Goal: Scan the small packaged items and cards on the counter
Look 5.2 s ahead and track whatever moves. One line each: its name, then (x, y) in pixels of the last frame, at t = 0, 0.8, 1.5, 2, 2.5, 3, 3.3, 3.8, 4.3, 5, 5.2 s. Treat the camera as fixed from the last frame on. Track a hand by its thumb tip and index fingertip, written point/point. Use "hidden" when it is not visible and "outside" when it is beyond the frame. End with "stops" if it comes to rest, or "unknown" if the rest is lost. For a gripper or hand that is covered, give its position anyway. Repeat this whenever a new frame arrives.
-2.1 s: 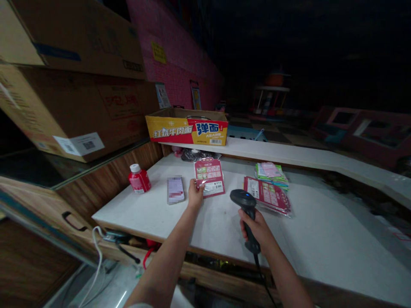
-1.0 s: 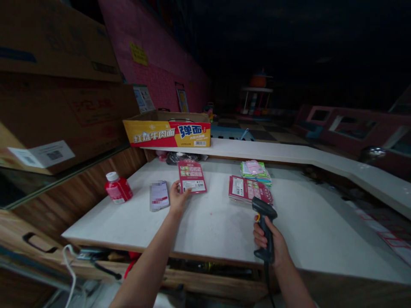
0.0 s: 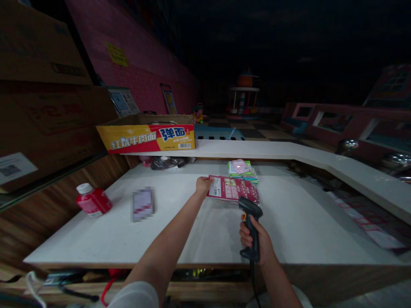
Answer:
black handheld barcode scanner: (252, 224) (251, 224) (249, 222) (243, 223) (215, 214) (220, 215) (236, 219) (243, 221) (246, 221) (245, 219) (248, 221)
red plastic-wrapped card packet: (229, 188) (236, 188) (230, 189) (189, 175) (183, 176) (184, 176) (181, 184) (180, 187) (174, 186) stops
left hand: (216, 178)/(212, 179) (226, 202)/(228, 193) (217, 185)/(210, 178) (186, 194)/(185, 190) (183, 194)/(180, 190) (184, 194)/(180, 191) (182, 192)/(180, 192) (177, 194)/(179, 201) (186, 199)/(184, 194) (186, 199)/(185, 193) (200, 197)/(203, 194)
right hand: (250, 217)/(243, 219) (249, 216)/(243, 220) (248, 214)/(242, 218) (239, 216)/(235, 219) (204, 211)/(209, 215) (211, 212)/(216, 215) (229, 213)/(229, 217) (238, 215)/(236, 218) (242, 216)/(239, 219) (242, 213)/(240, 217) (246, 215)/(241, 218)

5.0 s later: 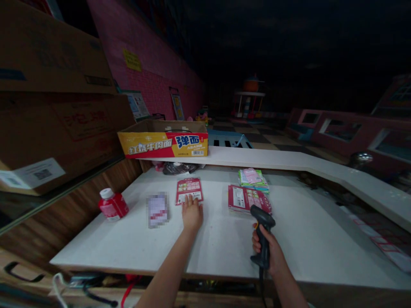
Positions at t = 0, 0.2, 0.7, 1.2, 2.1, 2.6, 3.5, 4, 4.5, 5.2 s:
black handheld barcode scanner: (263, 231) (266, 234) (269, 234) (269, 235) (234, 227) (232, 221) (251, 229) (250, 227) (251, 225) (254, 224)
red plastic-wrapped card packet: (249, 199) (249, 199) (251, 198) (238, 200) (190, 184) (190, 184) (190, 192) stops
left hand: (200, 206)/(198, 199) (214, 204)/(216, 201) (237, 200)/(227, 191) (219, 200)/(217, 197) (200, 201)/(197, 199) (199, 201)/(197, 200) (199, 199)/(198, 207) (195, 204)/(195, 199) (204, 203)/(206, 198) (233, 199)/(226, 193)
right hand: (260, 225)/(256, 229) (264, 227)/(258, 229) (268, 227)/(260, 229) (268, 228)/(262, 230) (226, 223)/(226, 225) (224, 216)/(226, 221) (249, 223)/(242, 226) (249, 222)/(242, 225) (251, 219)/(245, 222) (254, 217)/(246, 220)

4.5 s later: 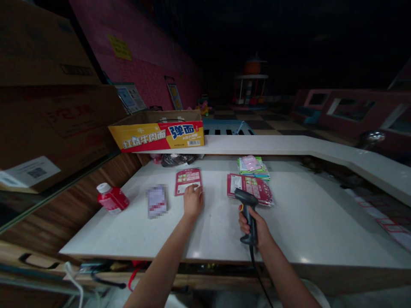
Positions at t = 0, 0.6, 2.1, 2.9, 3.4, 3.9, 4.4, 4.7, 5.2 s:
black handheld barcode scanner: (248, 212) (251, 211) (225, 208) (252, 215) stops
red plastic-wrapped card packet: (249, 187) (248, 186) (190, 175) (188, 183) stops
left hand: (202, 193)/(204, 187) (231, 187)/(224, 182) (201, 191)/(200, 189) (198, 187)/(193, 188) (193, 197)/(195, 193) (192, 194)/(195, 190) (213, 191)/(215, 188) (233, 185)/(225, 180) (230, 185)/(227, 184)
right hand: (247, 207)/(241, 210) (250, 205)/(243, 208) (216, 203)/(221, 208) (248, 210)/(243, 212) (250, 211)/(244, 212) (250, 210)/(245, 212) (255, 208)/(249, 210) stops

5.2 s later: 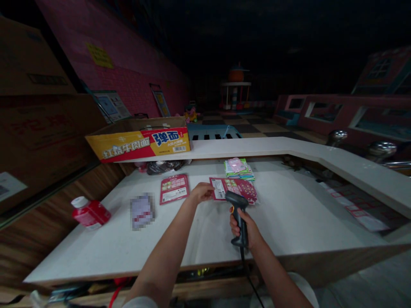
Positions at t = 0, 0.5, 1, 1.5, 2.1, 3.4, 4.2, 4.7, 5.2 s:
black handheld barcode scanner: (239, 215) (236, 219) (227, 216) (222, 210) (240, 216) stops
red plastic-wrapped card packet: (229, 189) (190, 174) (180, 178) (181, 177) (181, 179) (172, 190) stops
red plastic-wrapped card packet: hidden (235, 191) (235, 191) (235, 191) (235, 191) (235, 191) (235, 191) (232, 189) (203, 174)
left hand: (217, 189)/(214, 188) (192, 193)/(190, 190) (189, 195)/(185, 192) (189, 195)/(185, 192) (188, 196)/(185, 192) (185, 205)/(188, 198) (216, 187)/(212, 188) (219, 188)/(213, 189) (201, 189)/(197, 188)
right hand: (238, 209)/(232, 212) (234, 216)/(228, 217) (219, 212)/(222, 213) (213, 209)/(217, 212) (236, 210)/(232, 214) (237, 212)/(234, 215) (237, 209)/(233, 212) (237, 209)/(233, 212) (237, 213)/(232, 215)

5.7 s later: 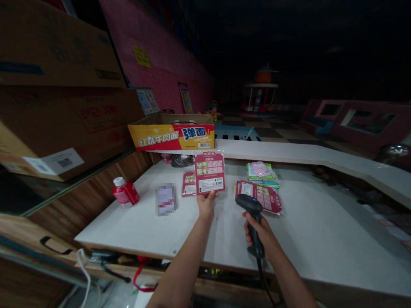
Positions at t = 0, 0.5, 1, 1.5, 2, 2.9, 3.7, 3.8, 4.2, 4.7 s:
black handheld barcode scanner: (252, 220) (244, 210) (254, 219) (258, 219) stops
red plastic-wrapped card packet: (210, 172) (209, 172) (210, 172) (199, 178) (196, 182) stops
red plastic-wrapped card packet: (259, 196) (259, 196) (259, 196) (259, 196) (259, 196) (259, 196) (259, 196) (260, 194) (250, 193) (222, 174)
left hand: (215, 190)/(212, 186) (215, 190)/(214, 191) (215, 190)/(212, 187) (206, 189)/(201, 189) (196, 189)/(198, 197) (207, 193)/(208, 189) (245, 194)/(235, 186) (242, 193)/(234, 187) (236, 190)/(232, 190) (224, 191)/(220, 186)
right hand: (246, 213)/(246, 216) (235, 205)/(238, 211) (250, 214)/(247, 216) (255, 213)/(250, 216) (257, 214)/(251, 216) (257, 214)/(251, 216) (259, 211)/(253, 213) (259, 211)/(252, 213) (261, 213)/(252, 215) (260, 215)/(251, 216)

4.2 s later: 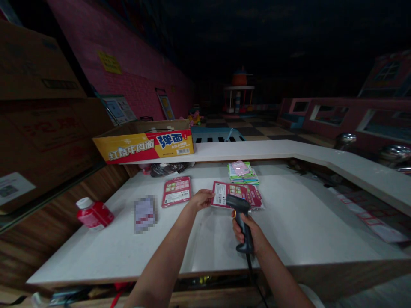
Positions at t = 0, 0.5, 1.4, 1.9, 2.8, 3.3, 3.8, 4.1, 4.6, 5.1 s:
black handheld barcode scanner: (241, 219) (241, 220) (225, 214) (242, 218) (246, 218) stops
red plastic-wrapped card packet: (231, 195) (202, 180) (192, 180) (194, 180) (176, 192) stops
left hand: (219, 194)/(214, 194) (206, 197)/(202, 192) (202, 197)/(197, 191) (202, 196)/(198, 191) (181, 196)/(179, 204) (186, 202)/(188, 199) (187, 201)/(188, 196) (214, 196)/(214, 195) (224, 197)/(216, 194) unknown
right hand: (241, 214)/(234, 216) (240, 216)/(233, 218) (217, 209)/(220, 215) (240, 212)/(235, 215) (244, 213)/(239, 216) (244, 213)/(241, 216) (243, 212)/(241, 215) (243, 211)/(240, 214) (244, 209)/(239, 213) (248, 216)/(238, 216)

